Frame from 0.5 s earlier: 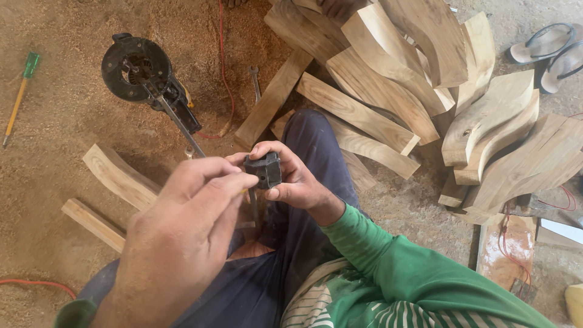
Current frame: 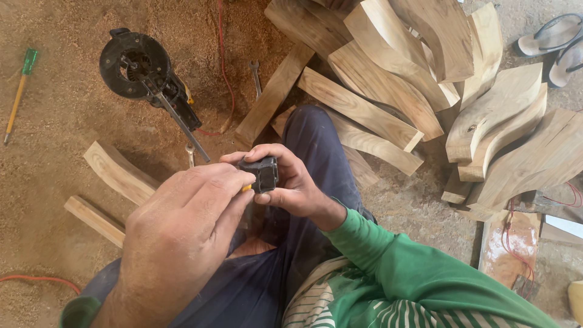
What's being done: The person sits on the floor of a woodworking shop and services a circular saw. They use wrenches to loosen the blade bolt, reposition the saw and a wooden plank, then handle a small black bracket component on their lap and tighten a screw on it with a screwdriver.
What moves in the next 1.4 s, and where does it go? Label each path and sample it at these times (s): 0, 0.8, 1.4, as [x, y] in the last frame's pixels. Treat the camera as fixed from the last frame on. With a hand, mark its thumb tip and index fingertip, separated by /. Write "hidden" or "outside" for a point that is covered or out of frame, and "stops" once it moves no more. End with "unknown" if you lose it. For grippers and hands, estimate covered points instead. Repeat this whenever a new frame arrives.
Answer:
small black bracket: [261, 174] [260, 179] [268, 159]
yellow-headed thumb screw: [246, 188] [236, 182] [209, 169]
left hand: [248, 198]/[245, 177] [238, 194]/[229, 175] [212, 177]/[196, 158]
right hand: [260, 200]/[250, 156] [258, 209]/[248, 154] [266, 181]/[262, 137]

